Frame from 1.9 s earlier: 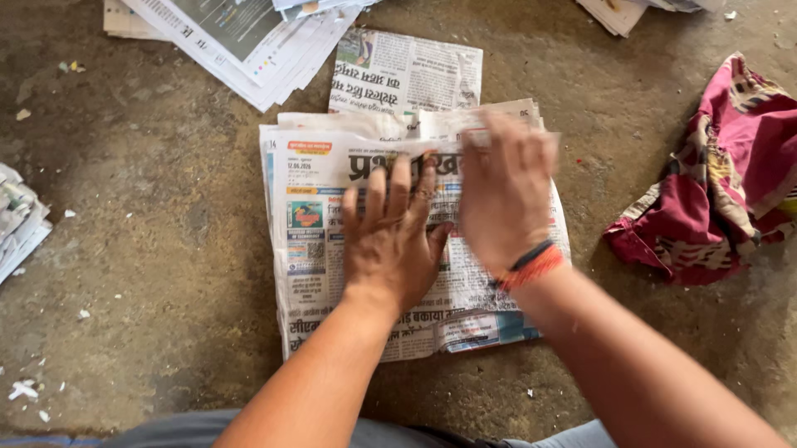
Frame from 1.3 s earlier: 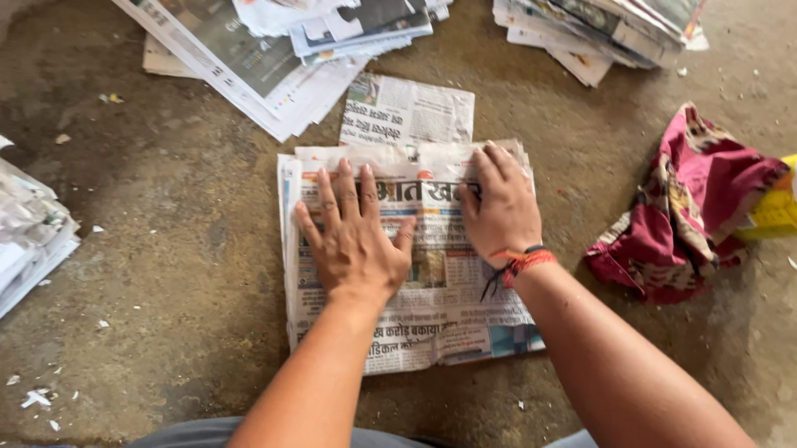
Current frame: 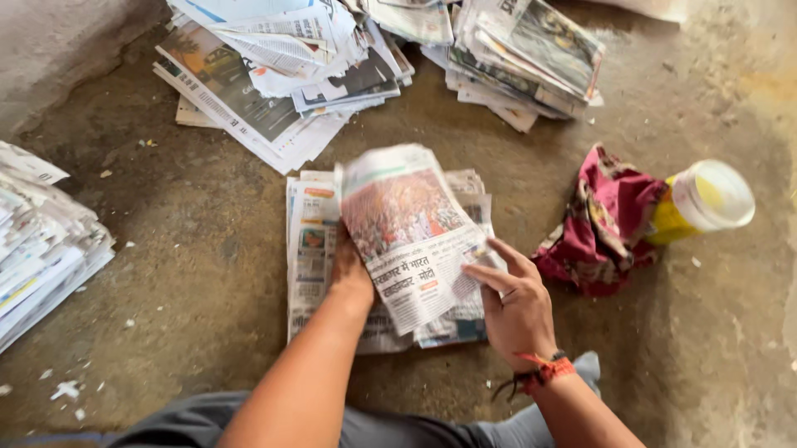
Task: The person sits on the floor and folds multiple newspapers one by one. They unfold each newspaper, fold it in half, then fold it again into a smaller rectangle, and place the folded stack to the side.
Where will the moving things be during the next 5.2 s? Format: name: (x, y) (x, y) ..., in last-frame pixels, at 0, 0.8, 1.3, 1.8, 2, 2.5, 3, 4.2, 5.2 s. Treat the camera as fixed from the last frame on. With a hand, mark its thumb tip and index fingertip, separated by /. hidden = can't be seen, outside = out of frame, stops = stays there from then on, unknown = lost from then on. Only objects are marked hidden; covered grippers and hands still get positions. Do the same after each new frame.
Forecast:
Prabhat Khabar newspaper: (374, 280) (374, 280) (374, 280) (374, 280) (374, 280) (374, 280) (374, 280) (402, 261) (258, 158)
small newspaper sheet with green stripe: (408, 236) (417, 172) (405, 197) (406, 188) (411, 191) (406, 186) (423, 176) (481, 176) (481, 176)
left hand: (383, 218)/(376, 197) (432, 254)/(434, 237) (358, 190)/(368, 193) (300, 240)/(265, 224) (393, 238)/(371, 184) (425, 272)/(414, 223) (373, 219)/(339, 206) (336, 254)/(296, 242) (89, 117)/(94, 66)
right hand: (481, 278)/(463, 259) (461, 240)/(466, 209) (456, 245)/(461, 231) (473, 254)/(480, 252) (475, 240)/(487, 233) (477, 238)/(488, 228) (504, 223)/(508, 210) (441, 254)/(457, 214) (433, 165)/(413, 158)

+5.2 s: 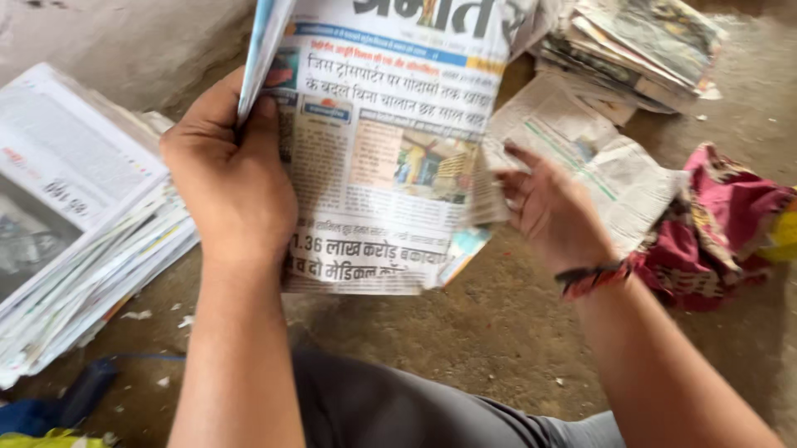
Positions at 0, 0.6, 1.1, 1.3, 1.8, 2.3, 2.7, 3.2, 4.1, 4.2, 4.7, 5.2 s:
Prabhat Khabar newspaper: (386, 137) (319, 122) (383, 31) (418, 33) (453, 191) (449, 182) (449, 182) (471, 195) (483, 177) (483, 177) (476, 183) (482, 179)
left hand: (267, 96)/(278, 54) (177, 63)/(181, 24) (202, 71)/(237, 78) (336, 133)/(349, 123) (366, 187)/(355, 191) (446, 204)/(426, 166) (447, 209)/(419, 158) (441, 285)/(427, 267) (489, 207)/(459, 183) (481, 227)/(444, 181) (460, 246)/(427, 197) (444, 206)/(440, 205)
right hand: (534, 156)/(508, 150) (430, 64)/(429, 80) outside outside (489, 64)/(500, 60) (524, 203)/(556, 176) (548, 242)/(595, 239) (582, 237)/(582, 227) (527, 221)/(528, 212) (551, 202)/(570, 188) (557, 224)/(564, 222) (501, 231)/(495, 220)

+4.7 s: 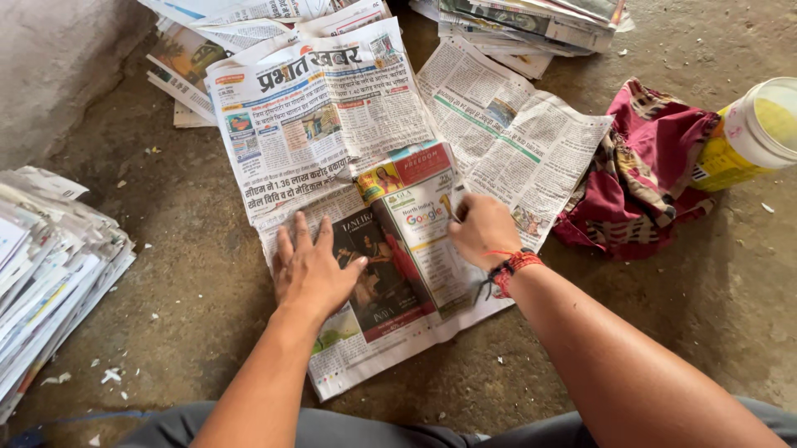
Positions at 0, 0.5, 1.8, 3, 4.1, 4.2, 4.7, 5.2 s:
Prabhat Khabar newspaper: (355, 199) (365, 193) (348, 189) (326, 189) stops
small newspaper sheet with green stripe: (513, 139) (513, 139) (513, 139) (513, 139) (545, 130) (555, 117) outside (386, 60)
left hand: (363, 262)/(324, 217) (332, 227)/(333, 225) (288, 160)/(291, 149) (341, 264)/(304, 215) (352, 268)/(341, 197) (349, 270)/(337, 199) (353, 255)/(332, 200) (256, 193)/(238, 166)
right hand: (453, 221)/(463, 215) (372, 250)/(375, 236) (453, 209)/(464, 203) (536, 178)/(558, 175) (554, 177)/(557, 178) (552, 171)/(555, 170) outside (573, 58)/(568, 57)

